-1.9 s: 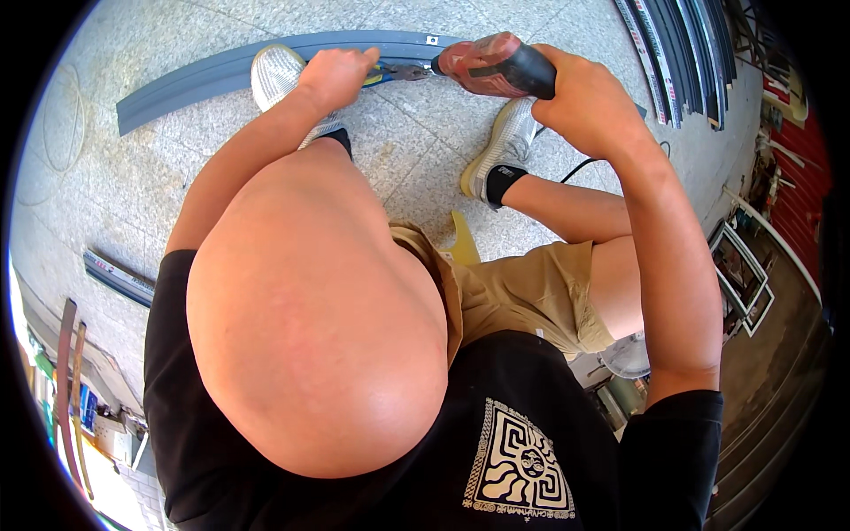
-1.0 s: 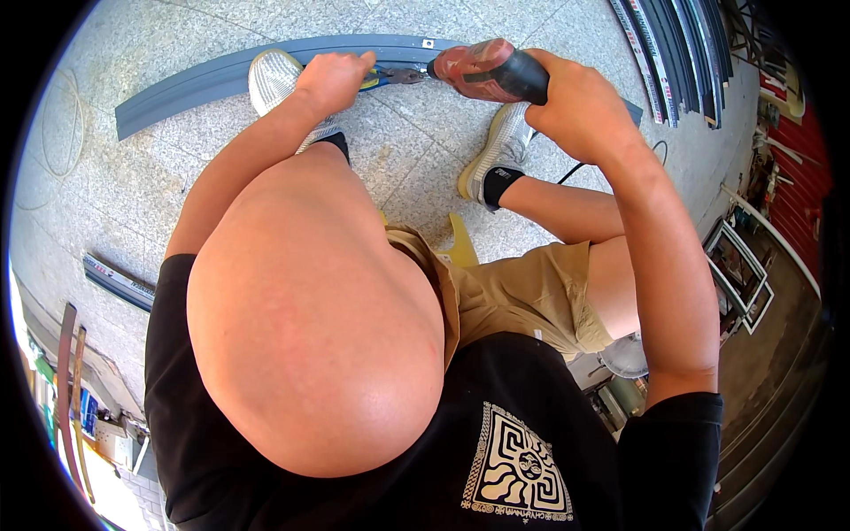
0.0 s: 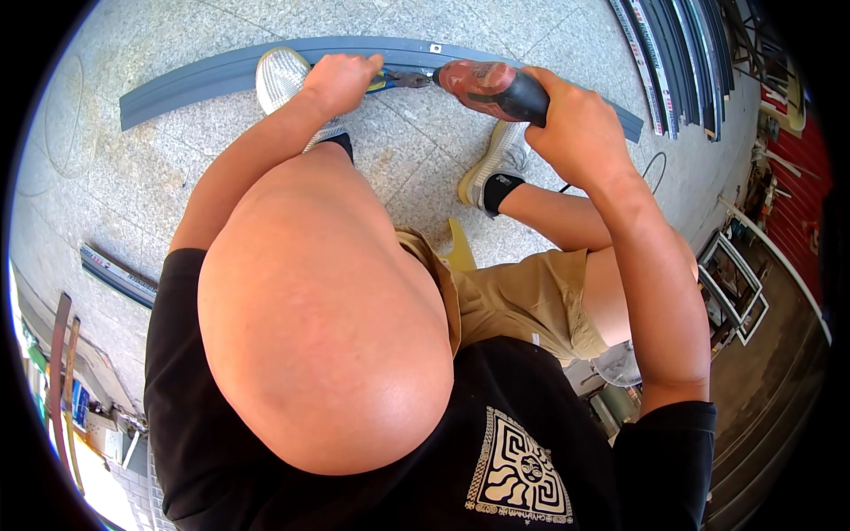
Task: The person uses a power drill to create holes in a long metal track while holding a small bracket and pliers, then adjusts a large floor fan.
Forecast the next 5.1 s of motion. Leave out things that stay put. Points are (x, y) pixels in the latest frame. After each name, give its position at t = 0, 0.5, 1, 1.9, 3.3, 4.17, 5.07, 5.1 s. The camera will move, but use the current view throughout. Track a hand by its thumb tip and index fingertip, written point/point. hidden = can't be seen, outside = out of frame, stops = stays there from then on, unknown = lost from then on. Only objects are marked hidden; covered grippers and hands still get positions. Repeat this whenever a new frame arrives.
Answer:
red and black power drill: (491, 89) (492, 88) (491, 91) (493, 90) (581, 113) (647, 161) (639, 164) (638, 164)
blue and yellow pliers: (397, 81) (398, 81) (398, 80) (397, 80) (393, 82) (379, 83) stops
right hand: (538, 123)/(526, 77) (539, 122)/(527, 75) (542, 124)/(527, 76) (542, 123)/(527, 76) (638, 163)/(627, 98) (665, 205)/(680, 165) (660, 207)/(672, 161) (660, 207)/(671, 162)

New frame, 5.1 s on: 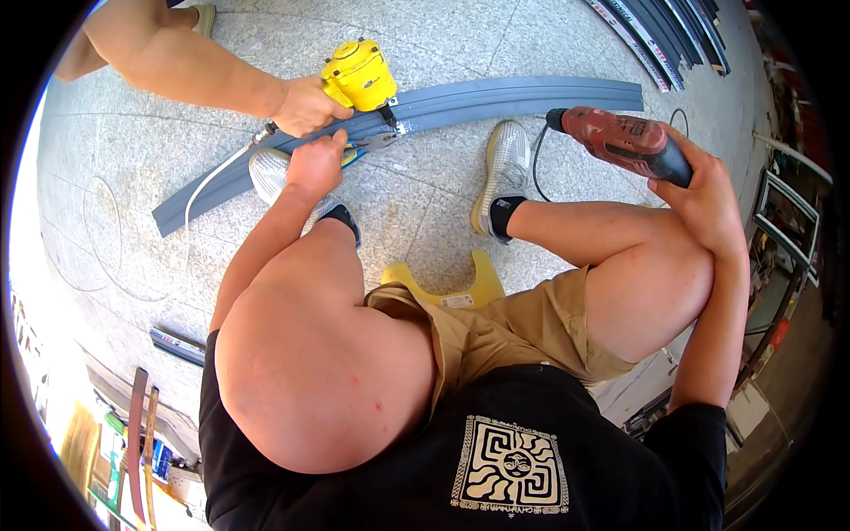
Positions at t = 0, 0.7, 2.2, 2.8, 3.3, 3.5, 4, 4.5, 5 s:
red and black power drill: (622, 142) (623, 148) (616, 164) stops
blue and yellow pliers: (364, 146) (354, 153) (206, 235) (248, 218) (269, 219) (282, 228) (316, 203) (384, 197) (380, 174)
left hand: (332, 155)/(335, 145) (329, 157)/(336, 142) (193, 264)/(187, 273) (230, 238)/(215, 249) (259, 233)/(242, 245) (270, 239)/(254, 249) (313, 207)/(289, 214) (388, 189)/(391, 202) (383, 178)/(390, 185)
right hand: (661, 183)/(658, 124) (661, 188)/(658, 130) (647, 189)/(640, 157) (643, 186)/(632, 158) (642, 191)/(632, 154) (641, 191)/(631, 154) (645, 191)/(635, 149) stops

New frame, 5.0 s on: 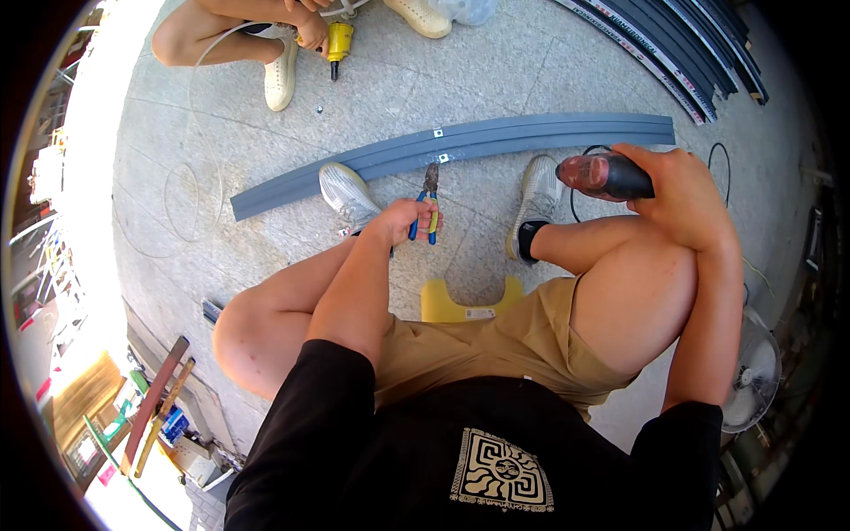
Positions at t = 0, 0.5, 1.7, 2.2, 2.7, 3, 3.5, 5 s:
blue and yellow pliers: (429, 196) (433, 196) (419, 179) (421, 183) (420, 179) (421, 171) (420, 167) (420, 184)
left hand: (431, 200)/(438, 207) (434, 198)/(439, 206) (419, 203)/(406, 175) (418, 201)/(407, 178) (416, 198)/(407, 175) (409, 184)/(406, 166) (398, 166)/(404, 159) (412, 202)/(405, 184)

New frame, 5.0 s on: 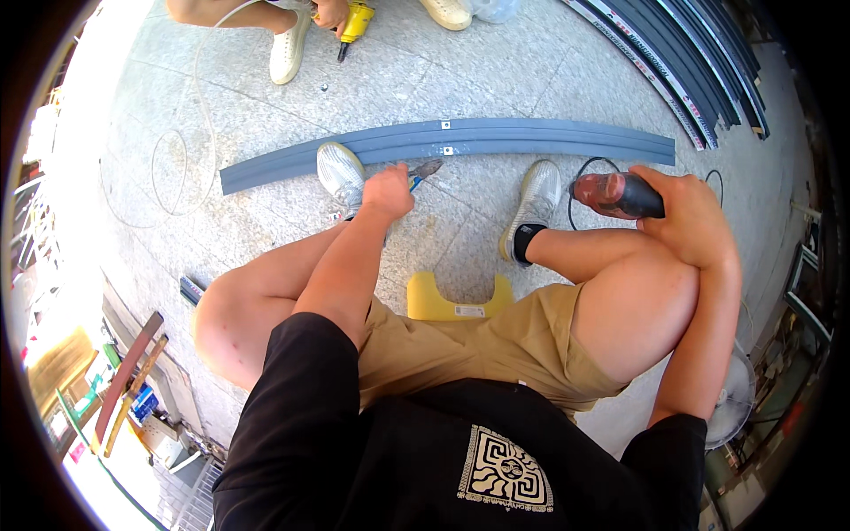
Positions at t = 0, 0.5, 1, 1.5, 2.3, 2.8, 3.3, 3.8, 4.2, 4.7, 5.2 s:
red and black power drill: (615, 195) (614, 195) (613, 195) (614, 193) (613, 184) (617, 193) (620, 195) (621, 197) (613, 188) (582, 169) (559, 155)
blue and yellow pliers: (418, 175) (421, 169) (438, 202) stops
long gray metal track: (444, 137) (444, 137) (444, 137) (442, 145) (434, 140) (438, 143) (435, 132) (417, 126) (291, 164) (122, 278) (129, 418)
left hand: (407, 193)/(401, 174) (404, 183)/(406, 165) (426, 210)/(425, 188) (405, 161)/(408, 124) (394, 158)/(398, 124) (403, 161)/(392, 149) (394, 168)/(389, 114) (364, 166)/(362, 100) (238, 223)/(230, 151) (99, 323)/(92, 298) (134, 445)/(123, 429)
right hand: (650, 222)/(637, 178) (647, 222)/(637, 175) (649, 224)/(638, 170) (650, 223)/(641, 171) (648, 214)/(638, 163) (647, 223)/(640, 184) (650, 225)/(641, 181) (651, 224)/(643, 188) (643, 213)/(635, 180) (618, 188)/(609, 156) (600, 169)/(580, 133)

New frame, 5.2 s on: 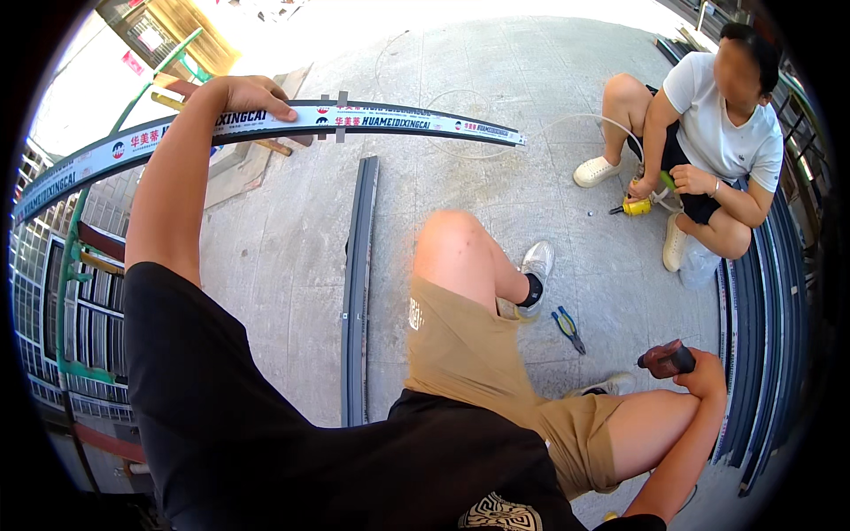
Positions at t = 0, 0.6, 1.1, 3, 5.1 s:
red and black power drill: (667, 360) (674, 377) (683, 374) (674, 394) hidden
long gray metal track: (328, 118) (351, 288) (366, 316) (358, 309) (456, 180)
left hand: (290, 121)/(281, 108) (358, 321)/(330, 308) (385, 350)/(356, 344) (378, 334)/(369, 330) (629, 268)/(641, 259)
right hand: (678, 381)/(684, 358) (685, 392)/(687, 371) (691, 390)/(690, 363) (677, 416)/(693, 393) (616, 493)/(618, 497)

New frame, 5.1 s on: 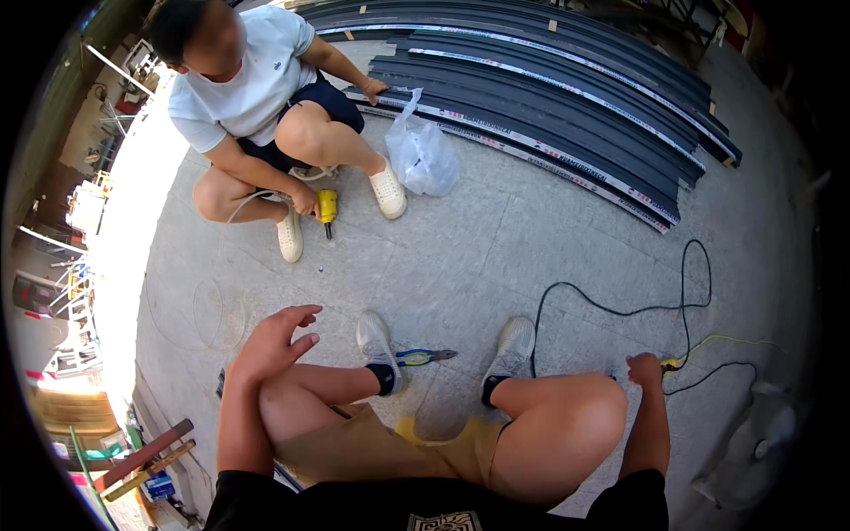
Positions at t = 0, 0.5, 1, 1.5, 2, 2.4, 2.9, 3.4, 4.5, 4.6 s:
long gray metal track: (531, 141) (520, 93) (539, 20) (423, 50) (378, 341) (299, 340) (318, 335) (314, 340) (365, 314) (366, 312)
left hand: (315, 340)/(319, 311) (333, 350)/(340, 322) (330, 353)/(337, 327) (343, 350)/(353, 324) (353, 378)/(358, 328) (283, 401)/(261, 316) (268, 377)/(245, 311) (264, 375)/(246, 323) (225, 409)/(225, 404) (224, 410)/(225, 405)
right hand: (622, 352)/(629, 350) (582, 183)/(601, 152) (590, 116)/(632, 81) (572, 164)/(589, 121) (443, 298)/(429, 260) (344, 344)/(332, 319) (451, 323)/(428, 254) (446, 308)/(427, 269) (443, 296)/(431, 278) (444, 295)/(431, 277)

